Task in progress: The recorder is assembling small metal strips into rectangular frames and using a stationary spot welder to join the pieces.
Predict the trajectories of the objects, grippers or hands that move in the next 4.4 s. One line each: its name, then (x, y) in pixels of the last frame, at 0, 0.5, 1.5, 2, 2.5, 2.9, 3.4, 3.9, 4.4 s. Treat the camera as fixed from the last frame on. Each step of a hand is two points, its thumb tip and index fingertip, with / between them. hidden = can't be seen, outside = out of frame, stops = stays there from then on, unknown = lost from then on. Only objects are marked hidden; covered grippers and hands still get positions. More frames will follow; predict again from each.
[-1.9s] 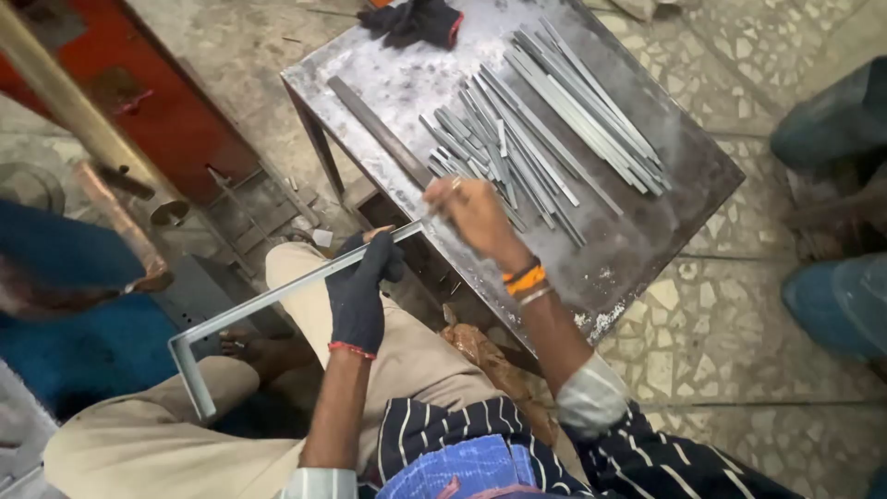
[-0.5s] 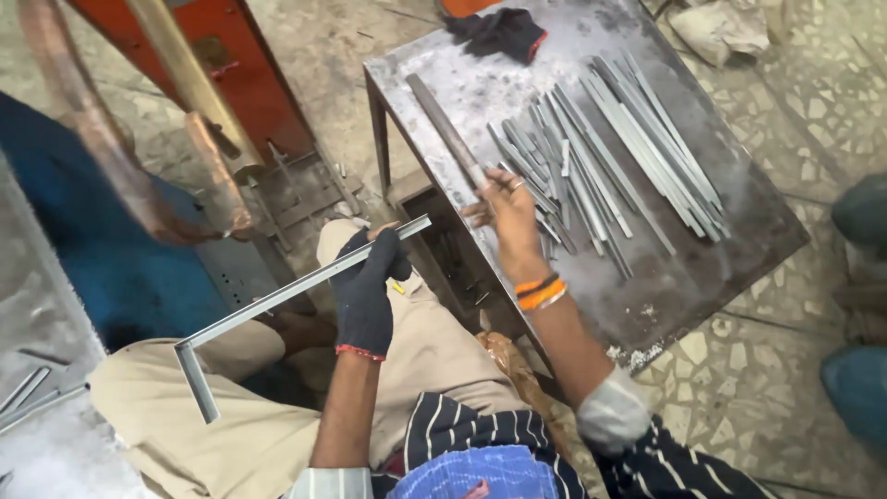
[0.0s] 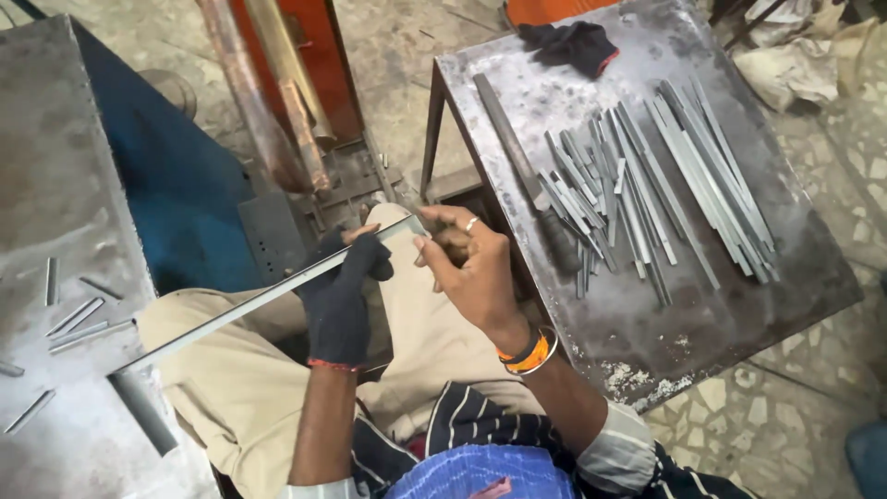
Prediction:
rectangular metal frame: (256, 304) (151, 318) (159, 304) (302, 287) (468, 230) (457, 258) (465, 256) stops
short metal strip: (425, 238) (348, 229) (351, 238) (416, 215) (551, 171) (475, 128) (479, 141) (487, 141) (490, 140)
long metal strip: hidden hidden hidden hidden hidden (648, 196) (645, 196) (656, 192) (690, 178)
left hand: (366, 241)/(376, 230) (277, 232)/(296, 224) (278, 222)/(298, 219) (402, 266)/(412, 287) (484, 209)/(479, 196) (460, 187)/(452, 170) (476, 196)/(454, 172) stops
right hand: (420, 240)/(424, 217) (343, 234)/(337, 199) (344, 226)/(353, 170) (414, 214)/(436, 160) (603, 157)/(585, 151) (639, 197)/(641, 197) (629, 192)/(636, 194) (647, 191)/(651, 194) (677, 198)/(692, 192)

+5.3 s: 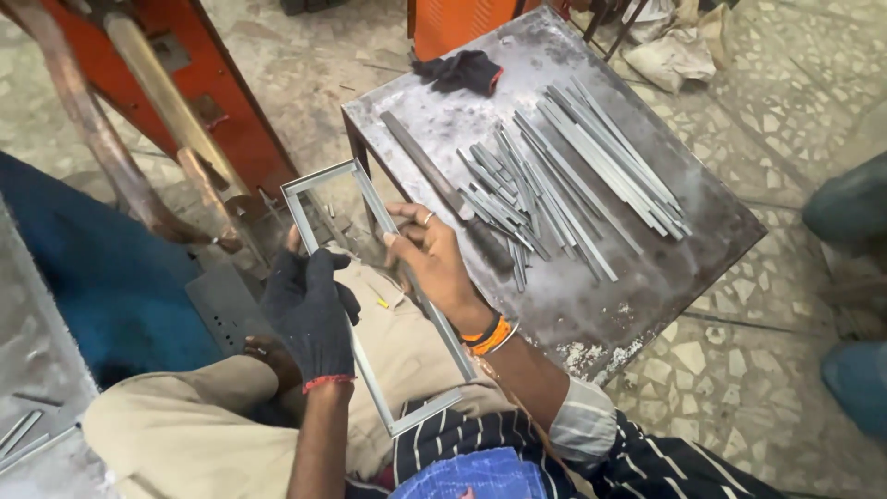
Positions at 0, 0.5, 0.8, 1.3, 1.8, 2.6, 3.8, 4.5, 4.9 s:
rectangular metal frame: (363, 298) (350, 313) (350, 324) (319, 349) (277, 375) (278, 371) (359, 222) (368, 231) (365, 243)
long metal strip: (413, 273) (402, 282) (395, 289) (365, 309) (311, 339) (311, 339) hidden hidden hidden
left hand: (324, 253)/(304, 219) (303, 271)/(285, 240) (299, 284)/(276, 252) (260, 324)/(224, 288) (202, 354)/(169, 322) (206, 351)/(174, 319) (243, 262)/(215, 247) (256, 274)/(233, 260) (252, 285)/(224, 267)
right hand: (388, 238)/(385, 211) (373, 256)/(369, 223) (364, 266)/(359, 230) (334, 284)/(328, 247) (275, 319)/(263, 271) (275, 316)/(260, 270) (264, 240)/(234, 225) (268, 253)/(248, 239) (259, 265)/(239, 253)

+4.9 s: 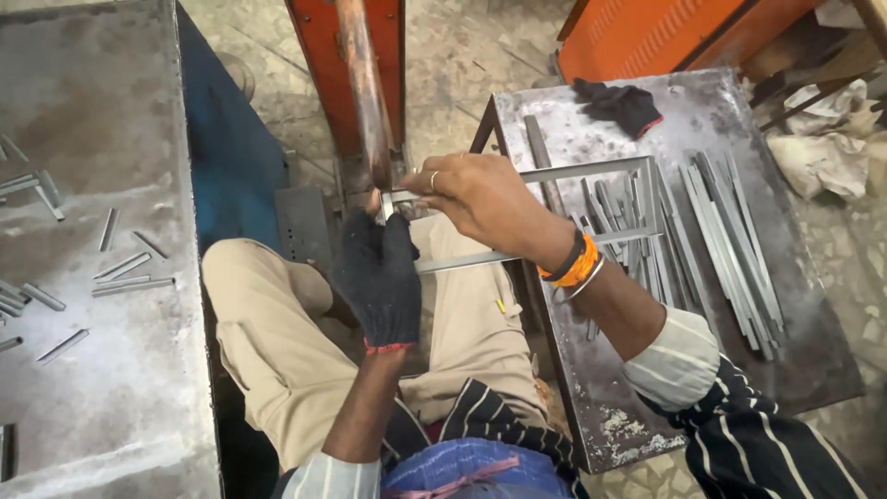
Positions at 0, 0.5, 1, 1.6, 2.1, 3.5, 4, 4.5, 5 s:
rectangular metal frame: (518, 219) (519, 216) (535, 227) (537, 247) (457, 269) (383, 301) (270, 255) (254, 237) (128, 311)
left hand: (398, 219)/(379, 193) (401, 207)/(383, 185) (405, 205)/(387, 187) (407, 211)/(359, 169) (371, 231)/(391, 232) (283, 220)/(332, 263) (220, 177)/(278, 242) (241, 165)/(284, 226) (219, 202)/(262, 250)
right hand: (421, 203)/(407, 186) (428, 192)/(412, 172) (429, 194)/(411, 175) (442, 198)/(422, 177) (418, 213)/(408, 200) (443, 238)/(446, 201) (390, 198)/(389, 173) (397, 198)/(397, 168) (379, 226)/(386, 225)

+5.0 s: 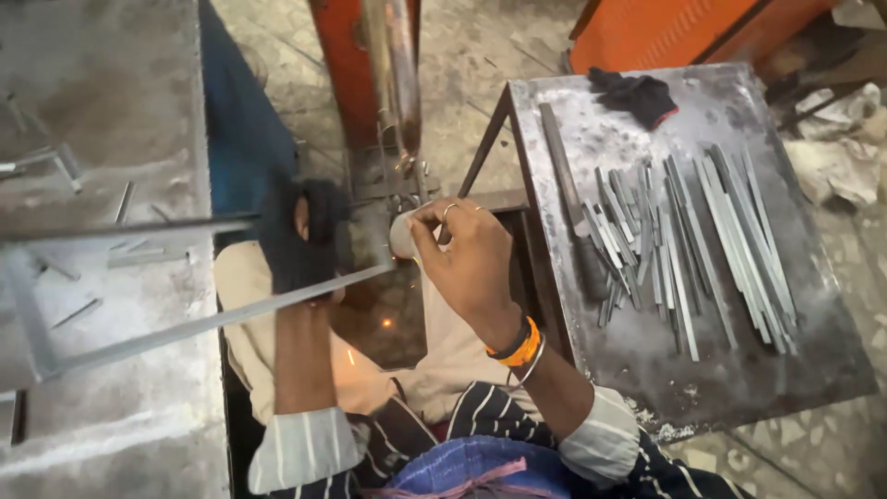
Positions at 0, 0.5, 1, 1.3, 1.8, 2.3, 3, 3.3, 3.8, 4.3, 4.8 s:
rectangular metal frame: (194, 280) (96, 333) (136, 365) stops
short metal strip: hidden hidden hidden (609, 228) (627, 209) (554, 242) (543, 225) (509, 229) (367, 194) (387, 176) (393, 176)
long metal strip: hidden hidden hidden hidden hidden (714, 296) (708, 280) (764, 213) (561, 174) (531, 165) (534, 162)
left hand: (261, 185)/(298, 235) (122, 358)/(101, 359) (319, 232)/(309, 230) (489, 239)/(484, 230) (531, 243)/(527, 239) (561, 225)/(565, 233) (547, 221)/(547, 209) (507, 237)/(515, 211) (374, 209)/(355, 175) (394, 188)/(373, 151) (400, 183)/(392, 161)
right hand: (412, 218)/(418, 217) (358, 283)/(364, 280) (484, 253)/(488, 252) (614, 221)/(618, 222) (626, 202)/(636, 205) (650, 231)/(649, 233) (705, 262)/(712, 263) (748, 203)/(804, 184) (490, 171)/(502, 143) (460, 175)/(461, 147) (459, 176)/(468, 156)

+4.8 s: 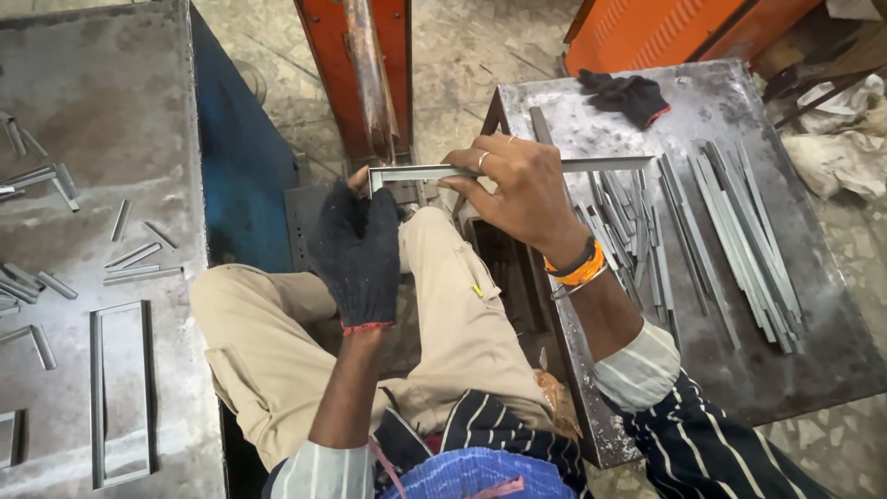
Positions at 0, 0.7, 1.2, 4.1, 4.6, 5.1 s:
short metal strip: (377, 187) (391, 180) (396, 199) hidden hidden hidden
long metal strip: (513, 168) (525, 167) (530, 168) (358, 228) (448, 231) (501, 236)
left hand: (384, 194)/(376, 173) (396, 191)/(385, 172) (406, 199)/(395, 193) (417, 217)/(428, 213) (491, 221)/(497, 218) (533, 231)/(537, 224)
right hand: (443, 185)/(451, 164) (455, 178)/(463, 160) (464, 186)/(470, 170) unknown

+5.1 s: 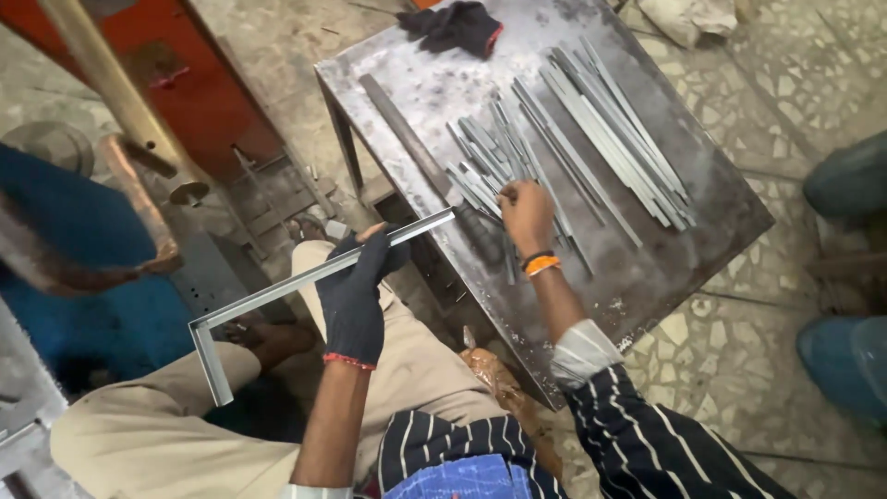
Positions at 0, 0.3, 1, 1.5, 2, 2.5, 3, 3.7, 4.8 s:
long metal strip: (323, 272) (334, 270) (249, 306) (88, 413) outside (13, 438) (221, 322) (335, 272) (346, 281)
short metal strip: hidden (506, 196) (434, 230) (271, 285) (170, 285) (196, 310) (329, 243) (319, 122) (334, 139)
long metal strip: hidden hidden hidden hidden hidden hidden hidden (546, 183) (577, 158)
left hand: (375, 240)/(381, 228) (389, 239)/(394, 229) (301, 261)/(311, 254) (152, 341)/(171, 326) (29, 354)/(58, 338) (70, 363)/(107, 335) (244, 315)/(231, 305) (324, 219)/(328, 208) (337, 231)/(332, 208)
right hand: (497, 197)/(502, 195) (502, 190)/(508, 193) (420, 229)/(424, 200) (268, 300)/(258, 258) (167, 300)/(151, 253) (185, 307)/(173, 250) (332, 252)/(335, 199) (546, 197)/(555, 192) (581, 173)/(593, 166)

